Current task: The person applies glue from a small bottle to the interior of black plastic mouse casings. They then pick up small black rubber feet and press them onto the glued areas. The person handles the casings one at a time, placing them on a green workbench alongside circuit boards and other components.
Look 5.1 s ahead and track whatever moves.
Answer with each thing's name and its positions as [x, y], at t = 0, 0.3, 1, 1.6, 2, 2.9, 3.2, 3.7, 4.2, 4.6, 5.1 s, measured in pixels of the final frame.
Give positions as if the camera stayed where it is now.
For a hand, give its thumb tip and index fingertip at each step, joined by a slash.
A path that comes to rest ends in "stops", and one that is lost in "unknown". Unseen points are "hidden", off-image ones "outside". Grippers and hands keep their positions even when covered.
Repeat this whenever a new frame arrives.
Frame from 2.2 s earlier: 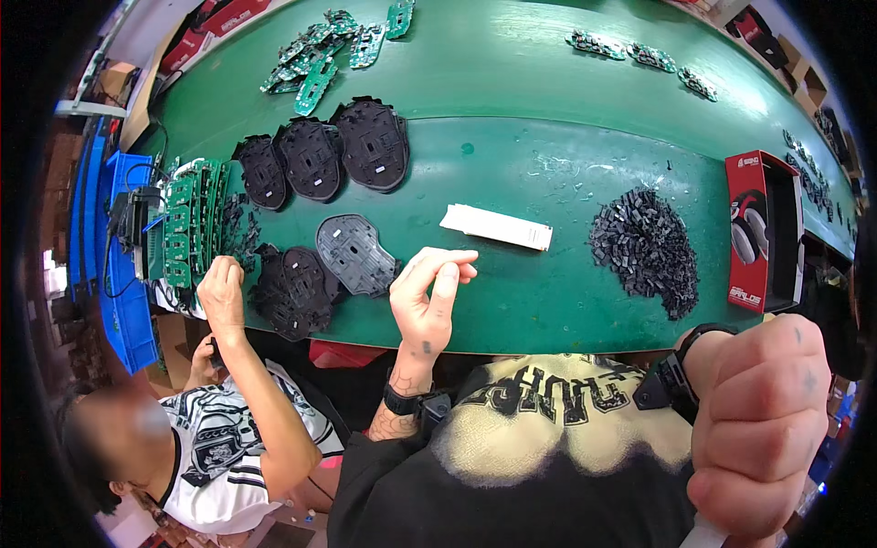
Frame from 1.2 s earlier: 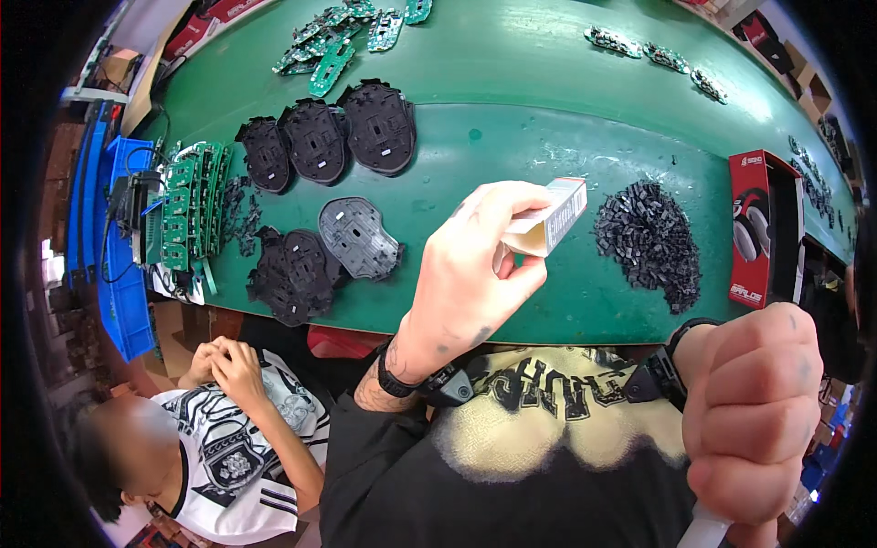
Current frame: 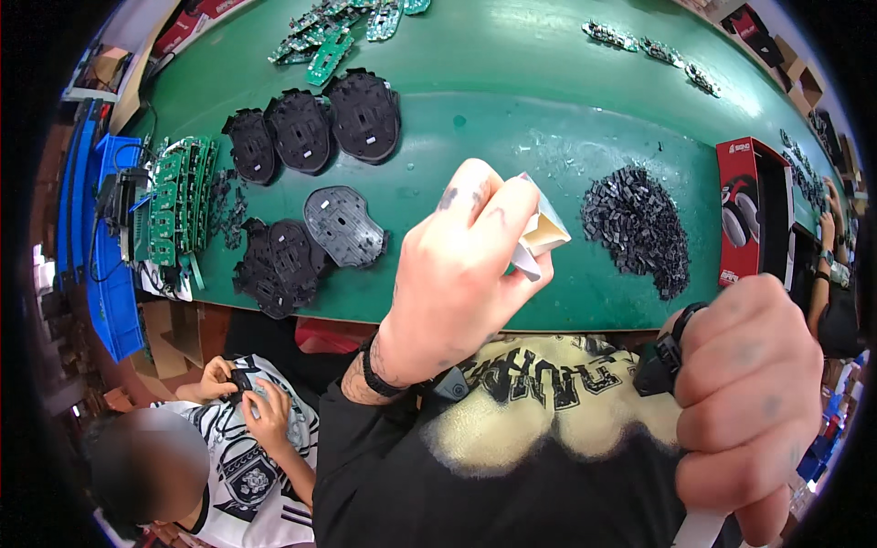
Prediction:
small white cardboard box: [540, 226] [507, 209] [486, 199] [488, 203] [488, 203] [385, 439] [398, 409] [318, 305] [217, 286] [230, 299] hidden
small white glue bottle: [700, 529] [721, 522] [713, 500] [575, 181] [632, 188] [581, 205] [564, 221] [578, 225] [607, 198] [580, 198] [598, 202]
left hand: [528, 247]/[533, 205] [516, 226]/[509, 181] [466, 214]/[462, 182] outside [640, 412]/[678, 356] [398, 438]/[388, 441] [395, 422]/[396, 413] [314, 313]/[312, 303] [201, 297]/[202, 284] [216, 306]/[222, 292] [198, 348]/[201, 327]
right hand: outside/[682, 470] [737, 530]/[706, 462] [752, 334]/[747, 323] [575, 146]/[566, 203] [633, 161]/[622, 207] [565, 183]/[576, 216] [553, 199]/[563, 232] [575, 198]/[572, 242] [606, 160]/[605, 209] [580, 163]/[580, 210] [591, 159]/[589, 205]

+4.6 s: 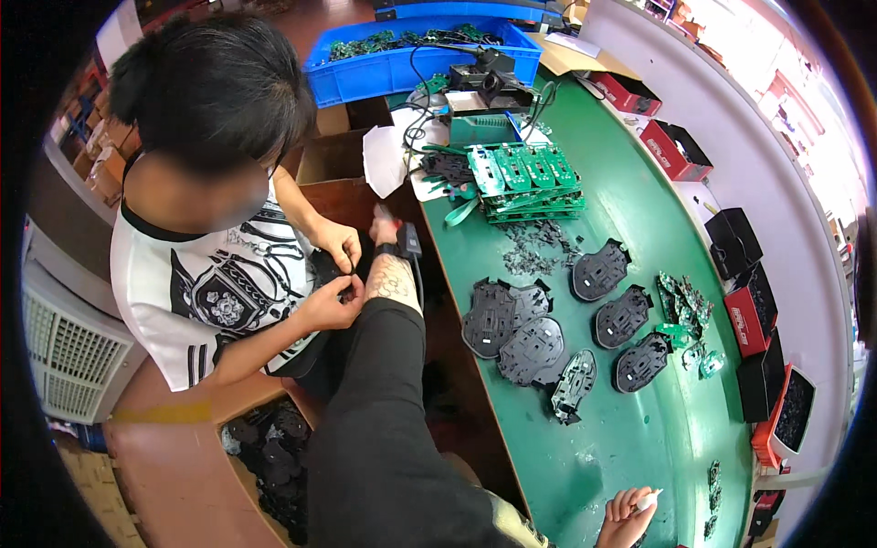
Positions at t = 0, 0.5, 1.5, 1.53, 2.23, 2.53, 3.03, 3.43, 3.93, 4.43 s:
small white glue bottle: [644, 501] [643, 510] [648, 520] [647, 522] [640, 543] [637, 527] [635, 512] [634, 517] [634, 510] hidden
blue-handled cutting pliers: hidden hidden hidden hidden hidden hidden hidden hidden [729, 307] [655, 510]
left hand: [374, 200]/[388, 203] [324, 180]/[343, 180] [368, 238]/[372, 235] [366, 237]/[370, 235] unknown
right hand: [661, 490]/[639, 506] [662, 493]/[639, 507] [669, 511]/[637, 524] [666, 512]/[635, 526] [658, 535]/[627, 546] [656, 525]/[631, 526] [640, 518]/[635, 505] [633, 523]/[631, 509] [621, 509]/[633, 498] outside/[660, 526]

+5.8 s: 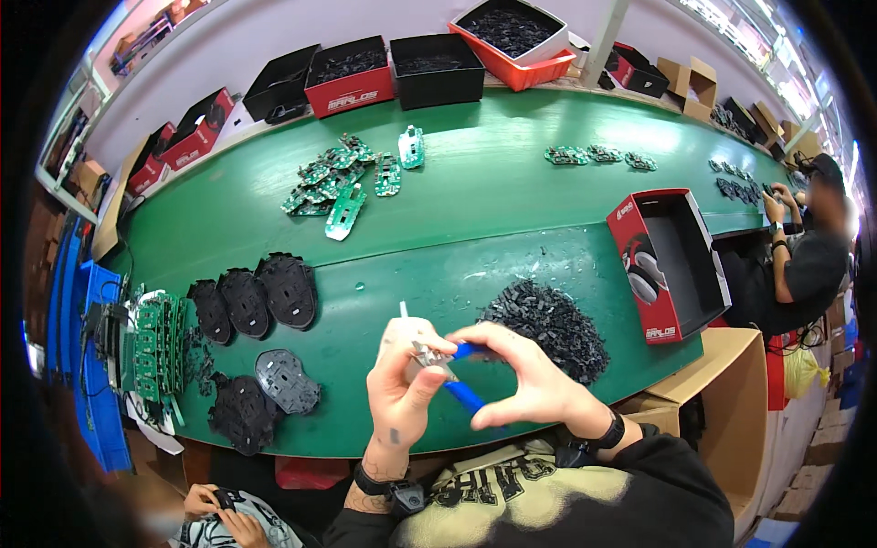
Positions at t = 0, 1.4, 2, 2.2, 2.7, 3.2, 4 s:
small white glue bottle: [410, 342] [265, 374] [261, 407] [279, 398] [341, 365] [392, 394] [394, 403]
blue-handled cutting pliers: [447, 367] [314, 399] [306, 427] [309, 416] [412, 348] [455, 368] [458, 375]
small bunch of green circuit boards: [603, 156] [605, 164] [387, 147] [338, 143] hidden hidden hidden
left hand: [449, 374]/[450, 351] [293, 400]/[298, 392] [291, 443]/[290, 423] [287, 429]/[285, 411] [378, 372]/[363, 341] [406, 397]/[400, 382] [410, 406]/[406, 392]
right hand: [466, 417]/[454, 346] [595, 140]/[627, 149] [360, 167]/[379, 136] [327, 165]/[342, 135] [428, 377]/[368, 323] [477, 367]/[413, 337] [480, 372]/[408, 340]

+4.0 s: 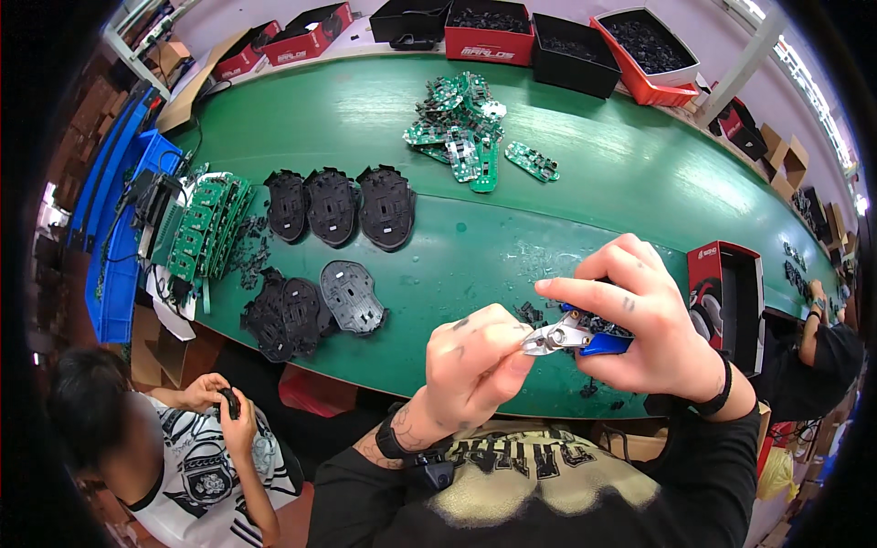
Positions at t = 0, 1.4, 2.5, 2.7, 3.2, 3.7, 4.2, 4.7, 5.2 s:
small white glue bottle: [513, 345] [514, 355] [553, 380] [561, 405] [504, 387] [516, 348] [551, 287] [765, 380] [758, 412]
blue-handled cutting pliers: [578, 336] [578, 340] [616, 349] [619, 366] [640, 262] [655, 267] [658, 284] stops
green circuit board: [532, 162] [532, 162] [532, 162] [532, 162] [532, 162] [532, 162] [532, 162] [532, 162] [660, 167]
pile of green circuit boards: [456, 123] [456, 123] [456, 123] [456, 123] [456, 123] [456, 123] [456, 123] [483, 117] [436, 87]
left hand: [531, 352]/[526, 338] [530, 364]/[528, 351] [554, 389]/[564, 385] [560, 413]/[573, 410] [508, 397]/[521, 395] [524, 359]/[528, 362] [543, 297]/[556, 247] [485, 120]/[476, 105] [584, 193]/[580, 168]
right hand: [589, 340]/[552, 288] [587, 354]/[551, 301] [616, 361]/[612, 325] [622, 370]/[615, 323] [640, 275]/[655, 268] [637, 270]/[657, 246] [572, 269]/[552, 290] [773, 366]/[765, 368] [762, 408]/[760, 400]

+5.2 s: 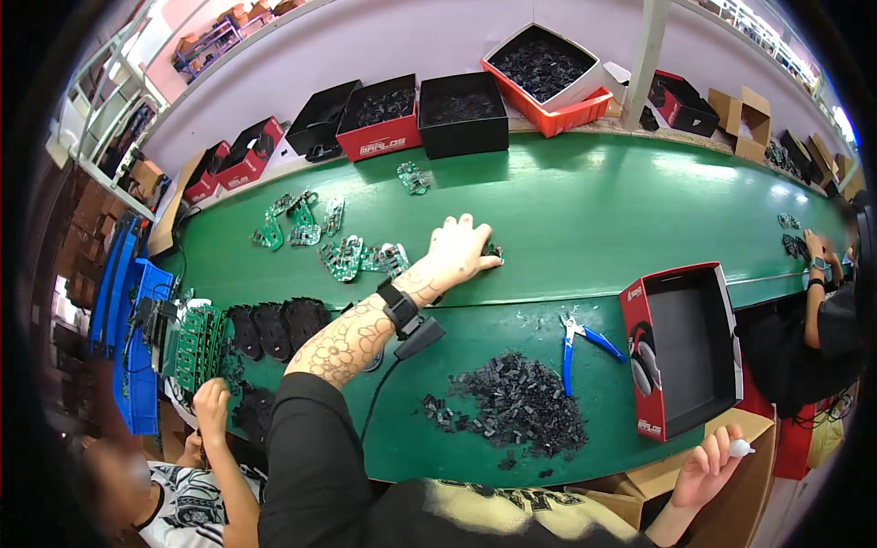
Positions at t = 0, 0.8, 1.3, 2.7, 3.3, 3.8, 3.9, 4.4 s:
small white glue bottle: [739, 448] [733, 442] [729, 440] [724, 439] stops
green circuit board: [489, 252] [531, 224] stops
green circuit board: [412, 177] [418, 181] [469, 224] [491, 231] stops
green circuit board: hidden [446, 275] [446, 275] [407, 228] [436, 236] stops
green circuit board: hidden hidden hidden hidden hidden [364, 200] [387, 218] [396, 229]
left hand: [495, 263]/[488, 236] [437, 183]/[429, 174] [460, 235]/[480, 214] [400, 232]/[401, 210] [405, 203]/[399, 208] [365, 219]/[364, 213] [375, 226]/[377, 219] [384, 242]/[385, 231]
right hand: [745, 441]/[739, 435] [741, 438]/[734, 430] [739, 432]/[728, 430] [733, 433]/[724, 426] stops

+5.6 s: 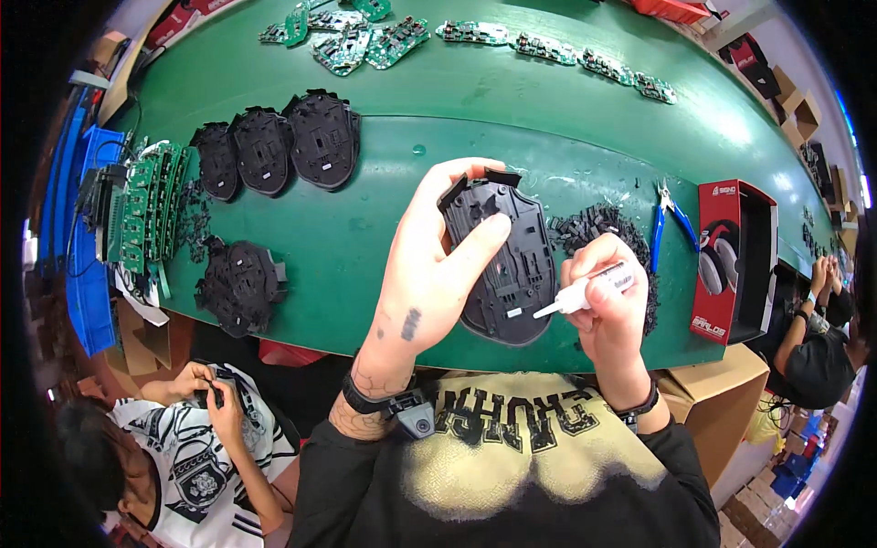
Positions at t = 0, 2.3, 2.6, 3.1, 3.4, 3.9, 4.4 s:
small white glue bottle: [592, 289] [746, 338] [733, 321] [691, 282] [630, 288] [644, 318] [642, 321]
black plastic mouse casing: [503, 260] [694, 142] stops
black plastic mouse casing: [322, 138] [322, 138] [322, 138] [311, 143] [512, 238] [545, 262] [548, 264]
left hand: [507, 222]/[497, 170] [669, 130]/[645, 96] [310, 120]/[305, 82] [288, 122]/[276, 93] [517, 206]/[506, 145] [551, 227]/[546, 161] [553, 228]/[548, 163]
right hand: [589, 286]/[584, 271] [759, 334]/[745, 338] [747, 315]/[736, 316] [717, 272]/[694, 271] [647, 284]/[625, 261] [620, 323]/[638, 296] [614, 325]/[635, 296]

